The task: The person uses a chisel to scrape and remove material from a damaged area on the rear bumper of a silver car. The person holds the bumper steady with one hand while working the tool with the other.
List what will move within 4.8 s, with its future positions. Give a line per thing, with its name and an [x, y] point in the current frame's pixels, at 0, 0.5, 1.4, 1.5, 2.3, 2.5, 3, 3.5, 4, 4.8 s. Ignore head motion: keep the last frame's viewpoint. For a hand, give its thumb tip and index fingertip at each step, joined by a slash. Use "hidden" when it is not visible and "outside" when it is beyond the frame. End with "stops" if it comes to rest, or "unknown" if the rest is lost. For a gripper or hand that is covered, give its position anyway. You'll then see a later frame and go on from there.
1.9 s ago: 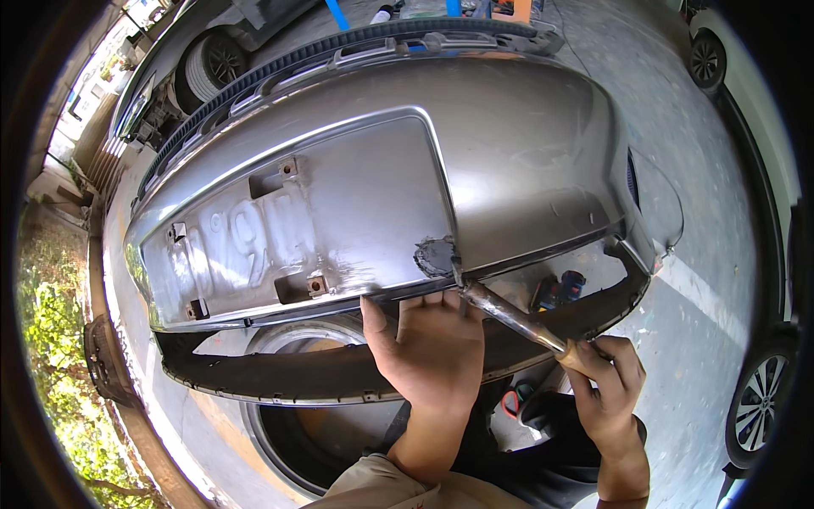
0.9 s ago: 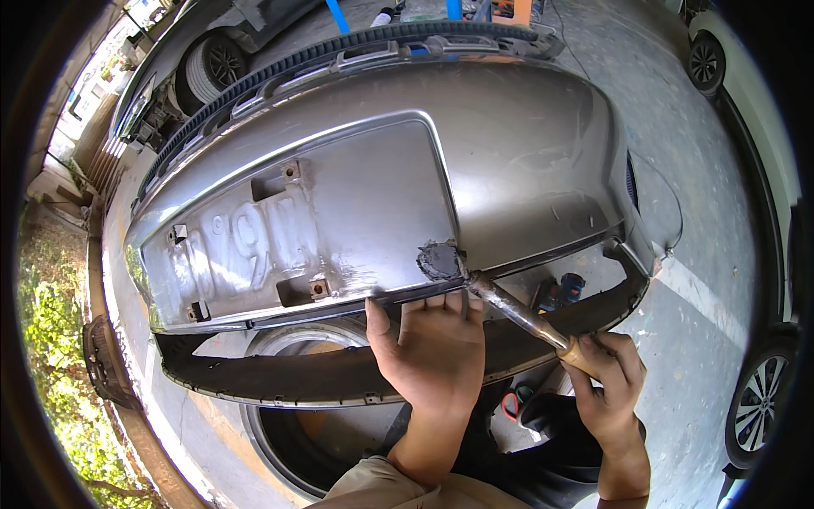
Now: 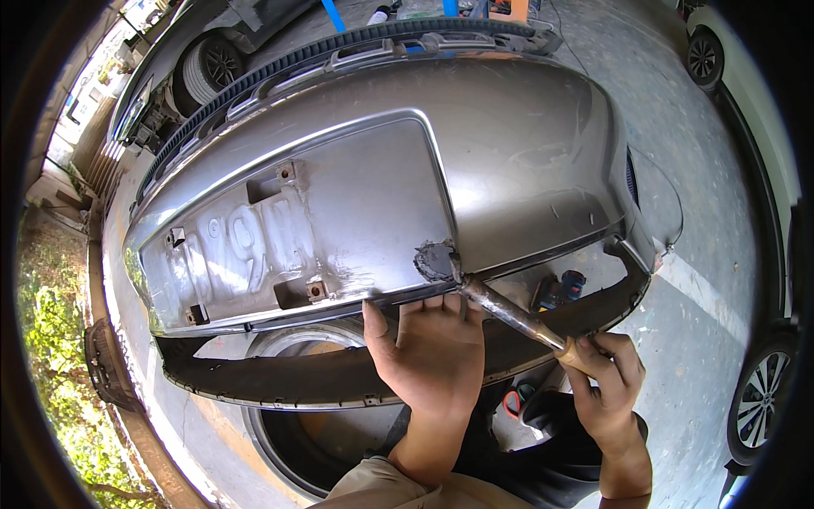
right hand: [565, 357]/[580, 342] [563, 358]/[578, 342] [568, 367]/[577, 351] [568, 368]/[576, 351] [579, 363]/[584, 350] [570, 363]/[580, 346] [555, 365]/[573, 348] [552, 371]/[571, 347] [553, 375]/[571, 349] [550, 383]/[570, 355]

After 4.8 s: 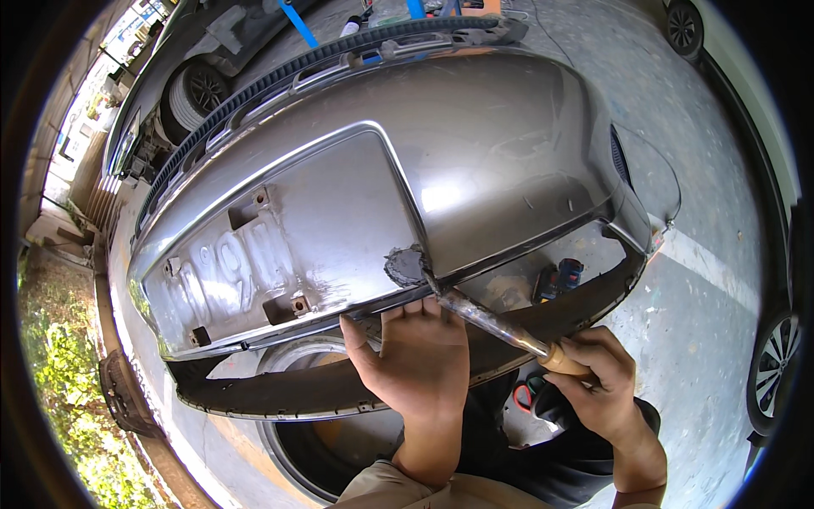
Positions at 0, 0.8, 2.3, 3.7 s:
left hand: [339, 323]/[390, 284] [340, 324]/[389, 285] [334, 322]/[393, 301] [336, 320]/[392, 298]

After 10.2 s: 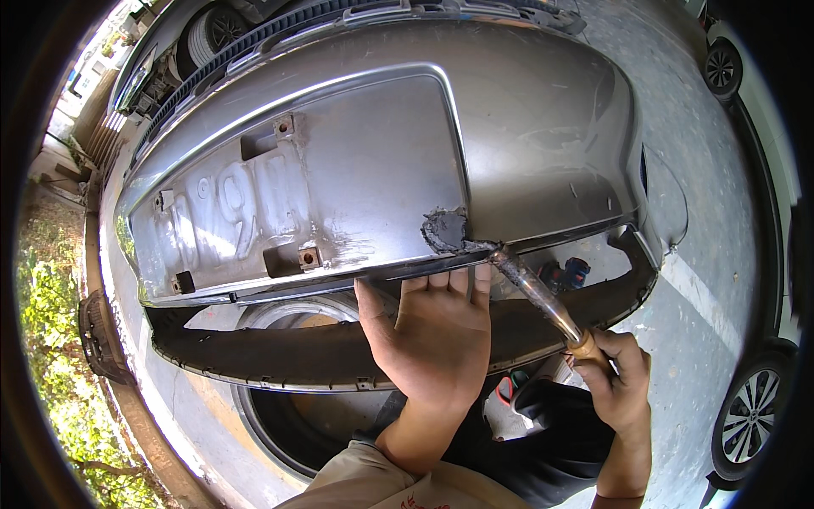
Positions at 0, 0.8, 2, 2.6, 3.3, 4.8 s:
wooden-handled metal chisel tool: [543, 298] [542, 299] [542, 315] [528, 316] [526, 322] [534, 306]

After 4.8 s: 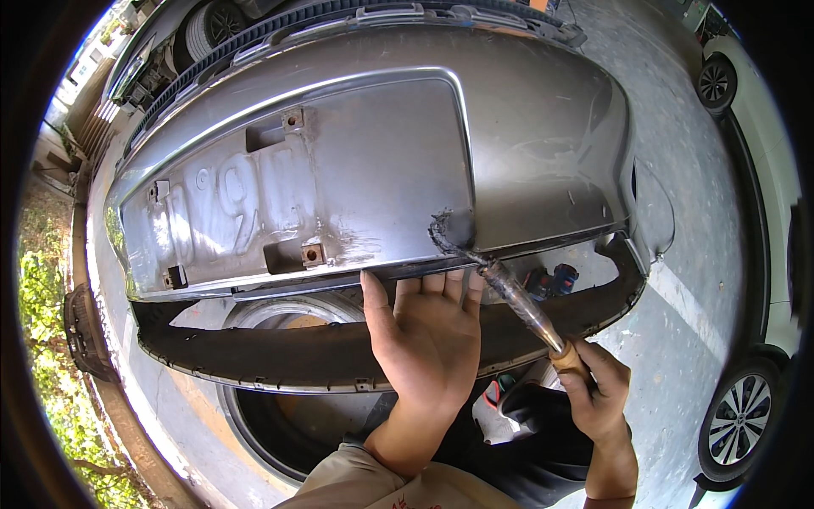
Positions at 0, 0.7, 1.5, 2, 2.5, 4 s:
wooden-handled metal chisel tool: [528, 309] [528, 308] [533, 303] [525, 310] [537, 300] [540, 299]

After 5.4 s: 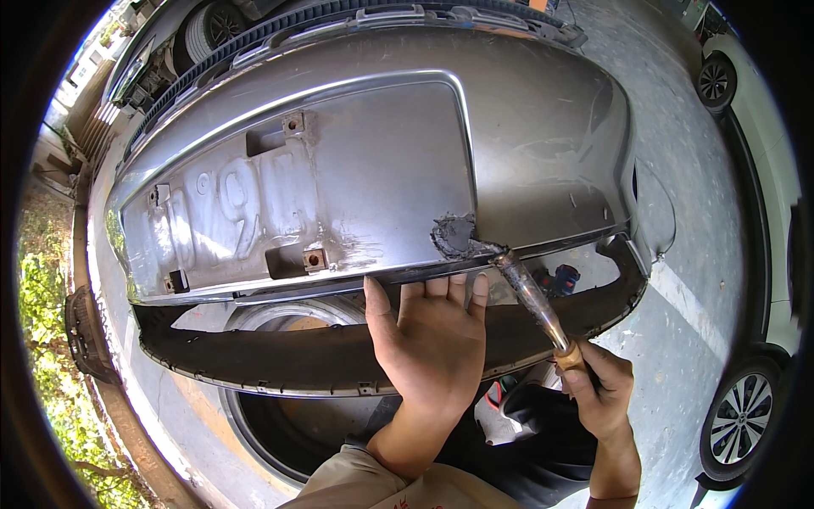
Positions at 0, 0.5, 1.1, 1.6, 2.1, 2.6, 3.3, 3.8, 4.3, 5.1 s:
wooden-handled metal chisel tool: [537, 302] [536, 302] [513, 326] [545, 311] [524, 319] [514, 328] [535, 311] [523, 321] [514, 324] [518, 316]
left hand: [360, 286]/[421, 247] [360, 284]/[426, 250] [360, 284]/[428, 247] [354, 288]/[424, 247] [360, 284]/[428, 269] [357, 283]/[425, 268] [359, 284]/[426, 266] [361, 283]/[426, 277] [357, 286]/[426, 261] [360, 284]/[428, 262]
right hand: [560, 372]/[566, 339] [560, 372]/[565, 338] [552, 372]/[558, 339] [563, 369]/[586, 346] [559, 363]/[576, 356] [553, 367]/[567, 360] [554, 380]/[575, 356] [546, 380]/[571, 358] [542, 384]/[565, 360] [552, 384]/[543, 365]

